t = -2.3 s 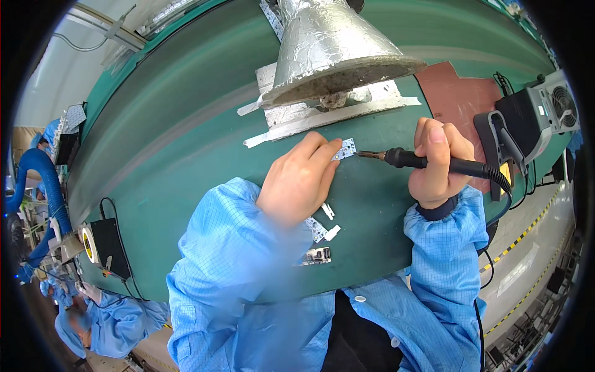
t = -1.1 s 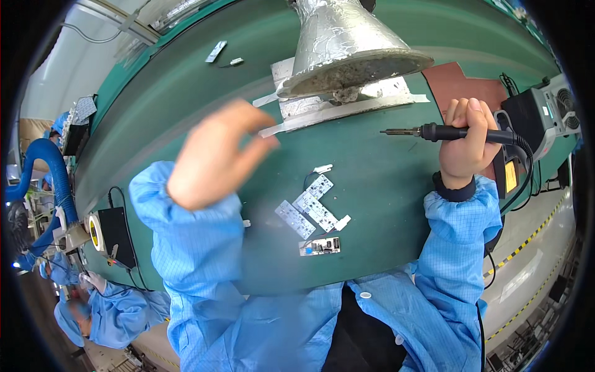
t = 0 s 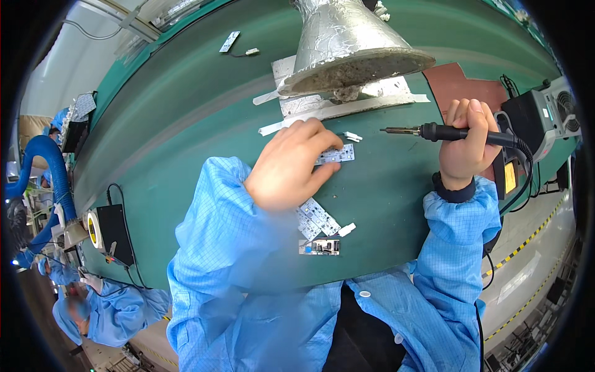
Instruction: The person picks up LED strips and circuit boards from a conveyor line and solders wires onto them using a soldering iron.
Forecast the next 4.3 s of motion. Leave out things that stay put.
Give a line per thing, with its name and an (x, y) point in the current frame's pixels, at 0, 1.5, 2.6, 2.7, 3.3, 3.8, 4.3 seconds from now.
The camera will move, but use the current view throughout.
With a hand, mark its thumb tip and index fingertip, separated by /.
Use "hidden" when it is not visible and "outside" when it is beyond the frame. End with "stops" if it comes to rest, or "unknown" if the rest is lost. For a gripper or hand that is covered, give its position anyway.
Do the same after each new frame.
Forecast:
black soldering iron: (451, 133) (417, 162) (442, 143) (440, 143) (444, 138) stops
small white circuit board with wired connector: (335, 154) (343, 151) (266, 5) (266, 5) hidden hidden hidden
small white circuit board with wired connector: (321, 217) (321, 217) (321, 217) (321, 217) (335, 191) (341, 174) (343, 175)
small white circuit board with wired connector: (306, 225) (306, 225) (306, 225) (306, 225) (314, 219) (316, 170) (321, 198)
left hand: (331, 163)/(335, 148) (331, 167)/(340, 143) (256, 104)/(246, 79) (277, 171)/(283, 148) (324, 193)/(324, 185) (328, 173)/(351, 155) (333, 181)/(337, 159)
right hand: (473, 101)/(466, 127) (425, 133)/(429, 157) (467, 111)/(458, 137) (463, 111)/(455, 137) (470, 105)/(462, 132) stops

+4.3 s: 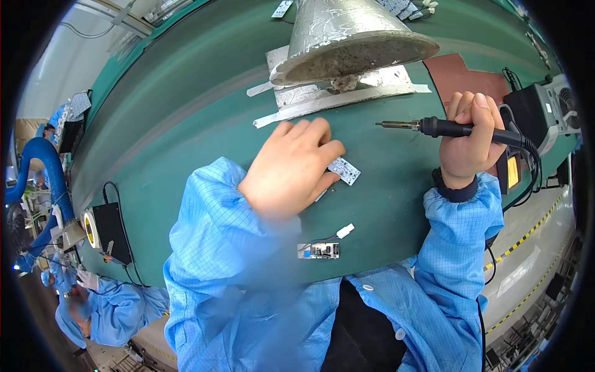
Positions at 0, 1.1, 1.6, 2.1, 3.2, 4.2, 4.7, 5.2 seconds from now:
black soldering iron: (449, 128) (449, 139) (449, 135) (448, 134) (449, 130) (414, 168) (407, 166) (405, 165)
small white circuit board with wired connector: (341, 168) (319, 153) (239, 137) (245, 127) (284, 20) stops
small white circuit board with wired connector: (320, 194) (320, 194) (267, 184) (293, 207) (329, 166) (337, 147) stops
left hand: (331, 175)/(336, 151) (315, 166)/(315, 146) (250, 172)/(247, 134) (242, 149)/(237, 133) (339, 172)/(350, 161) (326, 162)/(338, 133) stops
right hand: (479, 97)/(467, 122) (480, 111)/(467, 136) (480, 106)/(469, 133) (477, 104)/(468, 130) (480, 99)/(469, 123) (428, 138)/(434, 162) (414, 137)/(429, 162) (411, 136)/(427, 162)

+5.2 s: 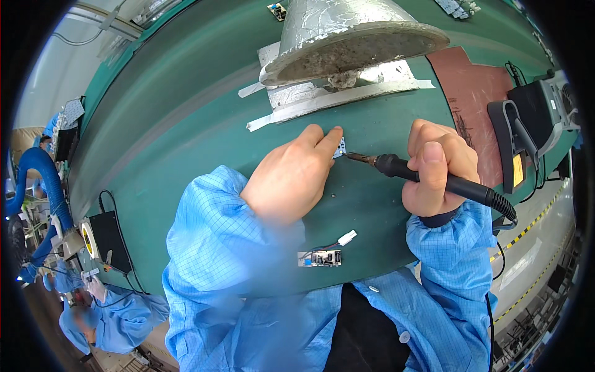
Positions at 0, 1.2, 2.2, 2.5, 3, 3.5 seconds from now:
black soldering iron: (412, 171) (447, 152) (452, 136) (456, 134) (455, 135) (435, 165)
small white circuit board with wired connector: (338, 148) (230, 94) hidden hidden hidden hidden
small white circuit board with wired connector: (320, 259) (320, 259) (327, 198) (312, 200) (307, 187) (321, 175)
left hand: (325, 165)/(336, 133) (252, 101)/(252, 80) (310, 213)/(324, 191) (304, 204)/(313, 173) (297, 198)/(301, 158) (314, 185)/(322, 158)
right hand: (419, 140)/(435, 167) (457, 111)/(454, 144) (482, 98)/(467, 124) (488, 99)/(474, 121) (485, 99)/(474, 127) (476, 137)/(459, 161)

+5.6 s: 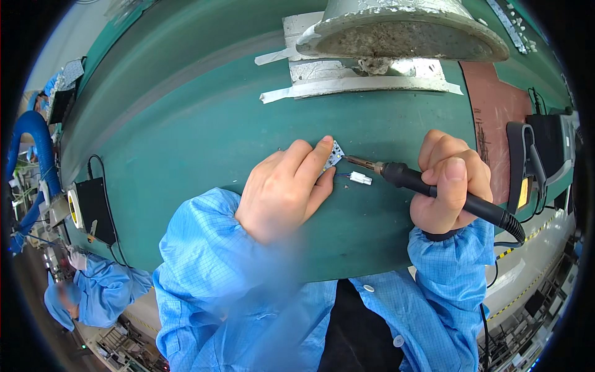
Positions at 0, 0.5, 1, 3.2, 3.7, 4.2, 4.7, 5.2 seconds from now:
black soldering iron: (418, 181) (419, 183) (498, 156) (498, 130) (499, 132) (489, 117) (494, 117) (488, 116)
right hand: (457, 162)/(440, 178) (447, 155)/(444, 177) (530, 136)/(513, 157) (519, 108)/(510, 127) (521, 110)/(511, 130) (513, 117)/(512, 108) (514, 107)/(508, 95) (512, 109)/(507, 98)

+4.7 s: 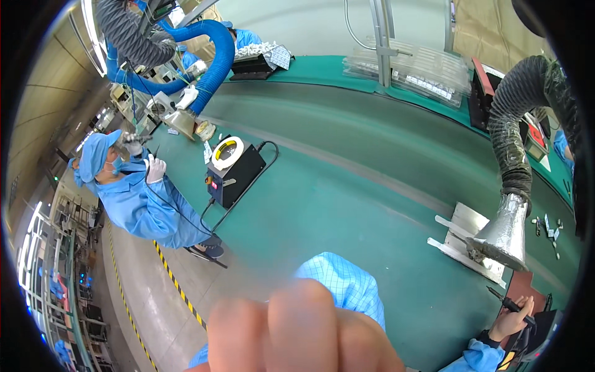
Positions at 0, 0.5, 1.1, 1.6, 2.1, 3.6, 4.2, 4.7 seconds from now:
right hand: (529, 302)/(530, 295) (528, 303)/(529, 297) (529, 301)/(526, 300) (529, 303)/(526, 301) (531, 298)/(526, 298) (531, 299)/(522, 308) stops

